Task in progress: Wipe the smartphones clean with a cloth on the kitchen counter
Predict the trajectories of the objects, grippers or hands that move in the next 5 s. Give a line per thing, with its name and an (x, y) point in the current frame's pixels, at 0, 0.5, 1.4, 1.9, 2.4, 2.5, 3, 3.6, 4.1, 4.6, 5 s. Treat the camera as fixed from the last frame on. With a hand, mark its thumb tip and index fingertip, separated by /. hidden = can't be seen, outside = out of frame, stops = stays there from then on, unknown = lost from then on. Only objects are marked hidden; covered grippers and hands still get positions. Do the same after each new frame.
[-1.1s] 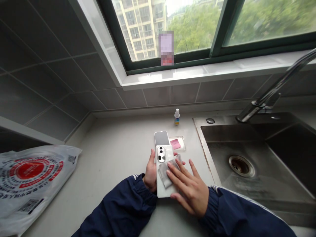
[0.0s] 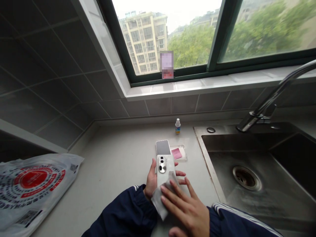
white smartphone with oval camera: (166, 179) (167, 179) (167, 180) (166, 179) (166, 179) (166, 179) (166, 180) (167, 180) (170, 197) (171, 176) (171, 178)
light gray cleaning cloth: (164, 197) (169, 183) (169, 183) (166, 191) (161, 204) (168, 186) (167, 188) (166, 192) (174, 166) (162, 193) (163, 198)
left hand: (156, 159)/(179, 164) (156, 159)/(179, 164) (157, 159)/(180, 165) (155, 159)/(177, 164) (155, 159)/(177, 163) (155, 160)/(177, 164) (155, 160)/(177, 164) (155, 160)/(178, 164) (164, 167)/(183, 167) (164, 163)/(184, 173) (162, 162)/(182, 171)
right hand: (170, 228)/(164, 193) (170, 214)/(166, 188) (170, 213)/(166, 188) (168, 222)/(163, 191) (167, 229)/(161, 198) (167, 220)/(164, 191) (167, 220)/(163, 194) (168, 223)/(163, 191) (174, 191)/(172, 168) (167, 218)/(161, 194) (170, 218)/(162, 198)

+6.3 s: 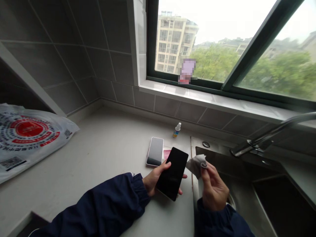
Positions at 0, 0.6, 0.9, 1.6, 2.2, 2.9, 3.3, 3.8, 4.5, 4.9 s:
white smartphone with oval camera: (172, 173) (171, 170) (172, 170) (171, 185) (168, 170) (173, 173) (170, 187) (170, 176) (170, 174) (169, 188)
light gray cleaning cloth: (197, 165) (169, 177) (169, 174) (180, 166) (163, 184) (171, 171) (186, 161) (174, 173) (172, 175) (185, 164)
left hand: (169, 161)/(180, 163) (162, 156)/(178, 160) (161, 157)/(177, 160) (170, 170)/(182, 163) (155, 154)/(175, 159) (160, 159)/(179, 163) (169, 167)/(184, 165) (164, 159)/(179, 160) (163, 159)/(178, 163) (168, 168)/(181, 164)
right hand: (200, 171)/(199, 164) (163, 204)/(160, 180) (166, 198)/(162, 178) (173, 186)/(174, 167) (162, 207)/(153, 193) (166, 195)/(165, 174) (178, 181)/(183, 164) (175, 192)/(168, 178) (169, 196)/(164, 179) (179, 182)/(179, 164)

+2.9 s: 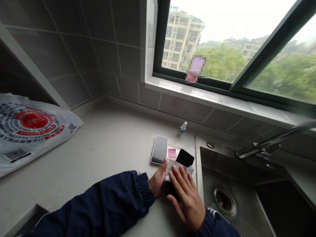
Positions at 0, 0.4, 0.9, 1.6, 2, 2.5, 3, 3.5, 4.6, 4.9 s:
white smartphone with oval camera: (179, 172) (178, 188) (177, 176) (177, 174) (176, 188) (178, 178) (175, 171) (175, 170) (178, 170) (179, 171)
light gray cleaning cloth: (177, 170) (193, 161) (181, 173) (178, 175) (192, 164) (179, 172) (168, 185) (178, 177) (173, 181) (170, 185)
left hand: (166, 158)/(185, 163) (177, 167)/(192, 166) (171, 158)/(185, 160) (170, 158)/(185, 163) (176, 168)/(187, 165) (170, 159)/(188, 166) (161, 153)/(181, 160) (162, 153)/(180, 156) (164, 154)/(182, 160) (163, 155)/(182, 161)
right hand: (171, 194)/(171, 174) (184, 182)/(191, 164) (181, 193)/(174, 178) (175, 195)/(170, 178) (185, 182)/(186, 164) (174, 194)/(172, 174) (166, 212)/(160, 191) (179, 194)/(172, 180) (170, 204)/(166, 183) (164, 211)/(161, 188)

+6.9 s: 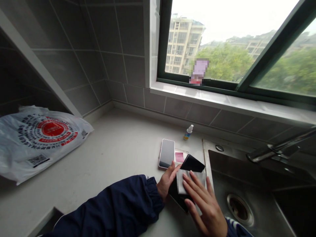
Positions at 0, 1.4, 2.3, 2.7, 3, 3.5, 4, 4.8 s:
white smartphone with oval camera: (187, 181) (186, 182) (185, 186) (185, 185) (183, 175) (182, 174) (179, 169) (186, 161)
light gray cleaning cloth: (190, 182) (192, 171) (195, 169) (194, 170) (182, 188) (190, 180) (195, 210) (198, 193)
left hand: (175, 160)/(192, 163) (175, 161)/(192, 163) (179, 164)/(195, 165) (179, 167)/(191, 165) (175, 161)/(192, 167) (174, 159)/(190, 164) (172, 159)/(180, 157) (178, 164)/(177, 154)
right hand: (189, 201)/(184, 183) (192, 192)/(192, 173) (197, 188)/(195, 170) (196, 188)/(193, 171) (184, 205)/(177, 189) (197, 188)/(194, 184) (192, 183)/(186, 188) (191, 173)/(187, 168)

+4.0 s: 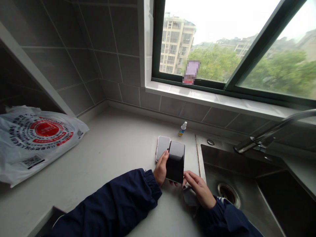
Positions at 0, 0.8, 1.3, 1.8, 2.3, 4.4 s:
white smartphone with oval camera: (175, 161) (182, 154) (179, 152) (182, 149) stops
light gray cleaning cloth: (190, 196) (192, 183) (191, 179) (194, 176) (195, 174) (169, 166)
left hand: (169, 153)/(176, 152) (174, 157)/(173, 149) (161, 145)/(163, 143) (170, 154)/(160, 137) (164, 151)/(158, 143) unknown
right hand: (186, 173)/(182, 179) (186, 165)/(183, 162) (185, 162)/(185, 158) (196, 160)/(193, 160) (194, 161)/(197, 156) (166, 191)/(162, 171)

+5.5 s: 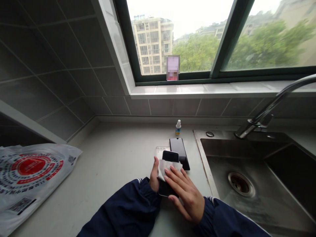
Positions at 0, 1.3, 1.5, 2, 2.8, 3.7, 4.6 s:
light gray cleaning cloth: (169, 170) (168, 172) (166, 178) (170, 173) (174, 158) (169, 171) (176, 155)
left hand: (157, 156)/(178, 161) (156, 155)/(178, 162) (153, 154)/(173, 158) (155, 156)/(178, 166) (158, 155)/(176, 153) (158, 156)/(177, 162) (160, 159)/(178, 155)
right hand: (172, 195)/(165, 177) (170, 197)/(163, 181) (168, 204)/(160, 189) (169, 196)/(161, 178) (181, 178)/(175, 164) (170, 199)/(163, 180) (179, 178)/(179, 159)

